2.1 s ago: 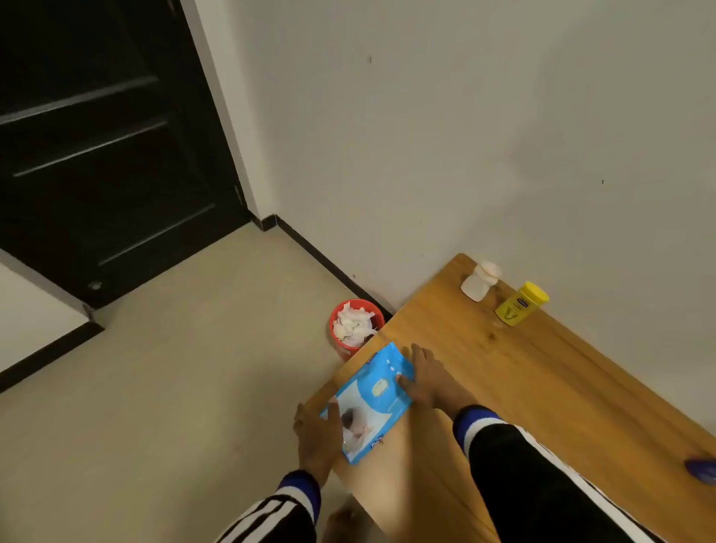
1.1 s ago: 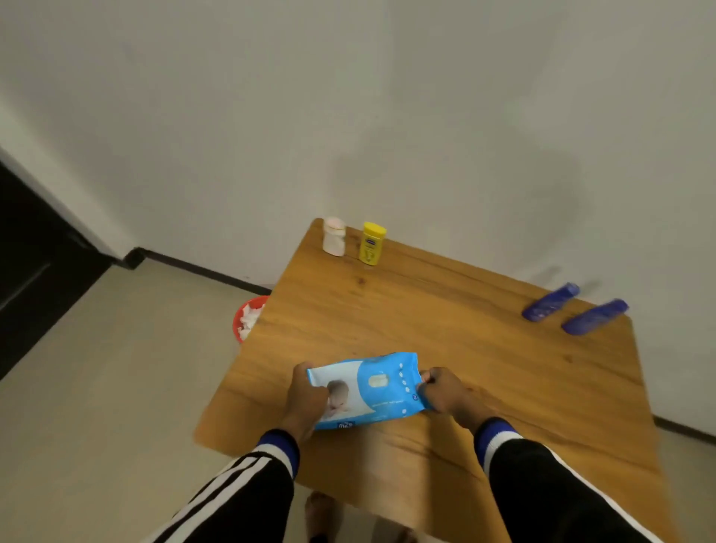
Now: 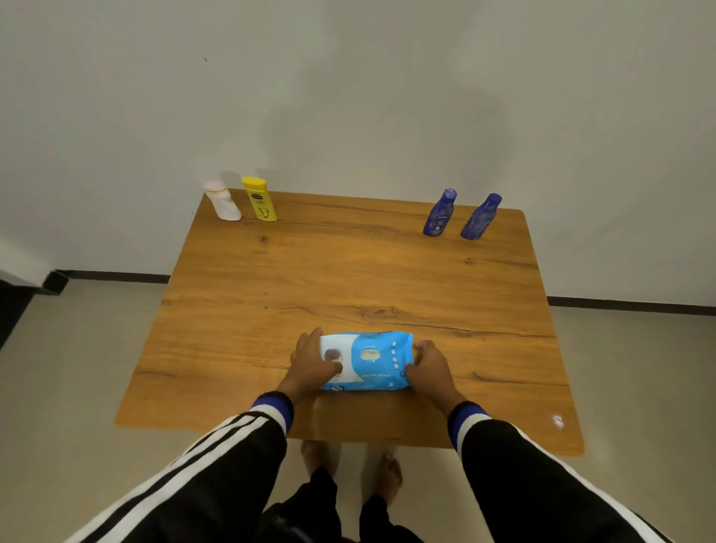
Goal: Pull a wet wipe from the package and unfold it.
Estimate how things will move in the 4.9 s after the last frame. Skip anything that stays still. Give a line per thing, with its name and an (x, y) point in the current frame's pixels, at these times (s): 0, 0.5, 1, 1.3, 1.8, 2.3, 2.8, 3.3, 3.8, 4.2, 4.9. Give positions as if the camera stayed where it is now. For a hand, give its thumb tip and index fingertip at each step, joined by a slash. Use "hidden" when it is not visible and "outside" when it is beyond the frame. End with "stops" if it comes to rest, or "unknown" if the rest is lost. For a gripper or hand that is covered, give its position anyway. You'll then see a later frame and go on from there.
blue wet wipe package: (365, 362) (355, 360) (350, 360) (352, 358) (352, 357) (359, 360) stops
white wet wipe: hidden hidden hidden hidden hidden (371, 326) (370, 318) (369, 314) (371, 318) (378, 318) (395, 321)
left hand: (338, 367)/(319, 331) (325, 382)/(342, 345) (320, 383)/(334, 340) (324, 383)/(334, 338) (327, 384)/(332, 338) (338, 367)/(342, 334) (362, 319)/(371, 307) (347, 284)/(361, 315) (353, 321)/(347, 323) (345, 309)/(339, 315) (421, 314)/(432, 305)
right hand: (412, 368)/(414, 351) (369, 364)/(370, 359) (369, 350)/(367, 354) (369, 353)/(371, 354) (372, 348)/(369, 351) (390, 326)/(387, 328) (376, 333)/(378, 331) (384, 326)/(384, 323) (399, 313)/(399, 313) (409, 312)/(414, 295) (414, 285)/(379, 302)

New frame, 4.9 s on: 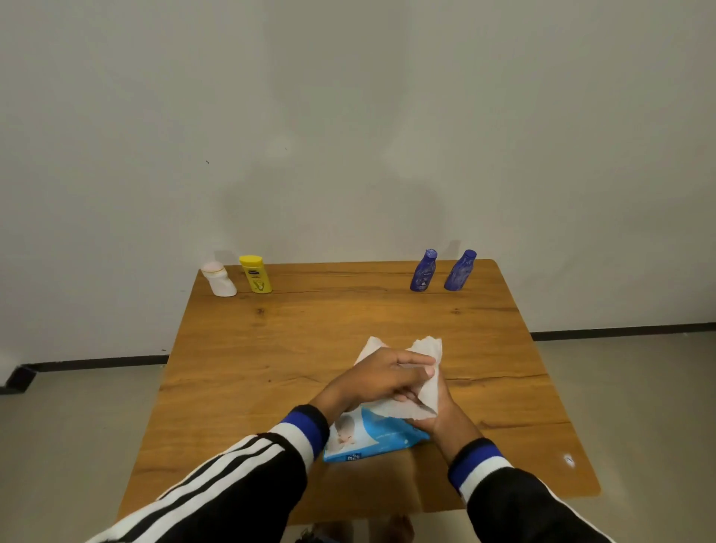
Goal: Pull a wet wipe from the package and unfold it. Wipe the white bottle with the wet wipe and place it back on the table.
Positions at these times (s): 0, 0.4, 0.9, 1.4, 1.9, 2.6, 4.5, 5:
blue wet wipe package: (374, 433) (374, 433) (373, 422) (377, 421) (227, 449) (181, 468) (179, 421) (179, 421)
white wet wipe: (405, 381) (437, 368) (461, 392) (450, 383) (389, 372) (352, 371) hidden hidden
left hand: (430, 371)/(438, 361) (340, 349)/(346, 352) (347, 419)/(316, 410) (349, 414)/(350, 411) (206, 472)/(211, 466) (170, 499)/(161, 510) (207, 275)/(206, 259) (198, 262)/(197, 258)
right hand: (417, 343)/(387, 363) (438, 395)/(457, 374) (497, 388)/(471, 385) (486, 369)/(451, 371) (411, 354)/(384, 354) (383, 352)/(360, 363) unknown

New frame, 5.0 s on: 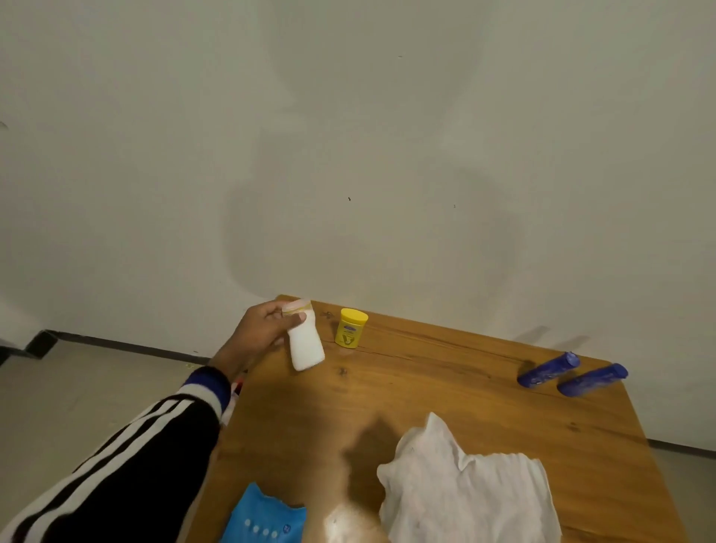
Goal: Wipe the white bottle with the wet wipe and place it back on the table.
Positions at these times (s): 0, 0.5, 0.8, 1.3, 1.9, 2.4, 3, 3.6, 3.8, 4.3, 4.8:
white wet wipe: hidden (549, 461) (565, 542) outside (524, 505) (577, 495) (567, 522) outside (646, 498) (596, 465) (619, 514)
white bottle: (303, 335) (429, 448) (535, 484) (519, 475) (499, 464) (532, 455) (533, 501) (569, 542) (591, 523) (551, 489) (580, 488)
left hand: (303, 316)/(300, 307) (439, 404)/(442, 401) (582, 459)/(596, 466) (561, 442)/(590, 461) (482, 383)/(532, 413) (529, 386)/(574, 408) (526, 419)/(566, 443) (536, 417)/(595, 445) (568, 424)/(616, 448) (557, 396)/(604, 449) (571, 396)/(580, 412)

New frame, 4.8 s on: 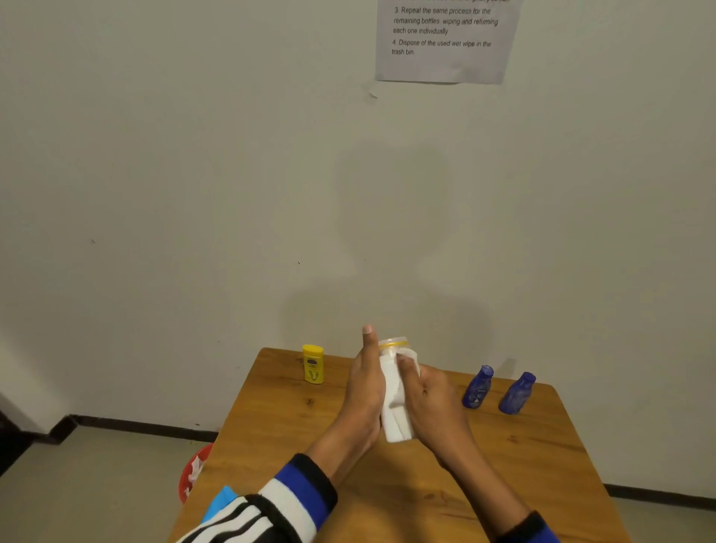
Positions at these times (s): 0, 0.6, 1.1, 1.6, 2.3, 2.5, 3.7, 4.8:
white wet wipe: (398, 386) (398, 366) (384, 352) (404, 352) (366, 347) (383, 450) (352, 408) (372, 489)
white bottle: (396, 390) (365, 348) (366, 384) (369, 391) (350, 383) (340, 371) (334, 392) (258, 421)
left hand: (371, 327)/(403, 352) (378, 322)/(382, 332) (363, 337)/(406, 343) (360, 330)/(399, 343) (342, 319)/(397, 327) (317, 311)/(366, 319) (344, 341)/(373, 346) (258, 372)/(254, 373)
right hand: (402, 355)/(394, 393) (383, 386)/(382, 346) (357, 384)/(371, 334) (408, 365)/(394, 338) (364, 391)/(351, 349) (382, 425)/(367, 400) (349, 429)/(331, 396) (379, 460)/(359, 471)

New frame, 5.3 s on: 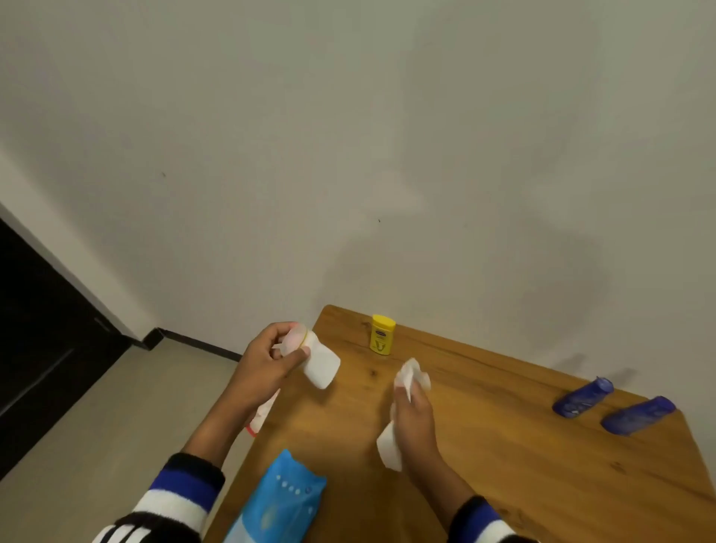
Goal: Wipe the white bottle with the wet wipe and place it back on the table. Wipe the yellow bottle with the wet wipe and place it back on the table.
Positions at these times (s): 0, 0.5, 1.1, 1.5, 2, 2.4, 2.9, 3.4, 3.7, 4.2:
white wet wipe: (401, 409) (356, 370) (323, 348) (331, 368) (386, 417) (400, 424) (418, 423) (506, 390) (544, 395) (641, 529)
white bottle: (311, 357) (285, 350) (281, 339) (296, 336) (340, 325) stops
yellow bottle: (381, 335) (381, 335) (381, 335) (381, 335) (381, 335) (381, 335) (385, 336) (450, 399) (529, 462) (622, 461)
left hand: (305, 348)/(300, 326) (276, 347)/(276, 328) (273, 344)/(275, 321) (287, 337)/(290, 319) (334, 322)/(344, 312) (336, 324)/(347, 308) (384, 332)/(390, 319) (463, 348)/(462, 364) (554, 385)/(576, 401) (632, 396)/(666, 414)
right hand: (398, 384)/(401, 371) (332, 382)/(344, 360) (302, 375)/(309, 348) (328, 389)/(321, 372) (390, 417)/(381, 400) (402, 418)/(396, 401) (425, 418)/(416, 400) (514, 381)/(512, 356) (557, 446)/(545, 398) outside/(634, 533)

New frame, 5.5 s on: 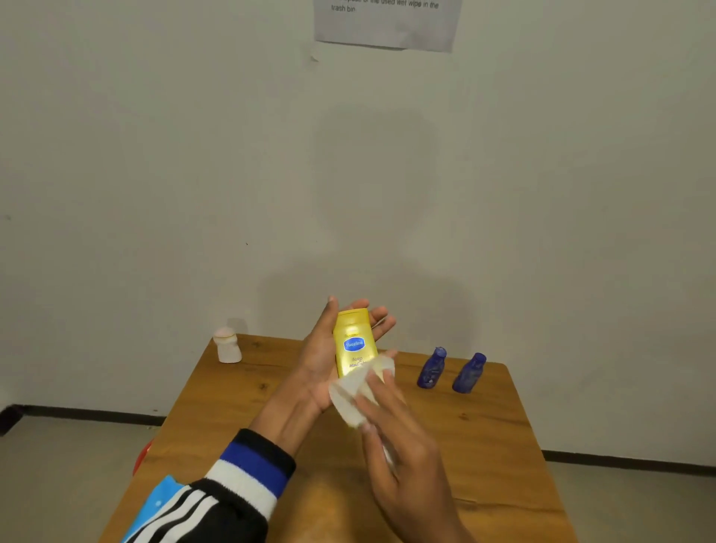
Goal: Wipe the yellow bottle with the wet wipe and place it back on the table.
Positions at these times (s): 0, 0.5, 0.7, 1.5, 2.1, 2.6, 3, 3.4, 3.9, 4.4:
white wet wipe: (361, 392) (418, 412) (420, 368) (404, 337) (396, 328) (381, 366) (371, 361) (417, 382) (345, 347) (352, 333)
yellow bottle: (356, 358) (383, 389) (395, 359) (372, 413) (376, 367) (376, 356) (366, 346) (364, 360) (365, 380) (366, 401)
left hand: (339, 296)/(371, 304) (381, 327)/(405, 338) (365, 323)/(377, 329) (379, 353)/(410, 359) (369, 311)/(403, 312) (362, 314)/(395, 309) (340, 303)/(402, 316) (353, 304)/(390, 319) (375, 366)/(374, 339) (394, 359)/(394, 336)
right hand: (364, 428)/(351, 389) (381, 403)/(380, 390) (398, 391)/(397, 365) (345, 381)/(369, 337) (384, 350)/(376, 317) (344, 421)/(345, 379) (328, 428)/(334, 368) (429, 357)/(411, 332) (369, 368)/(347, 327) (395, 362)/(367, 306)

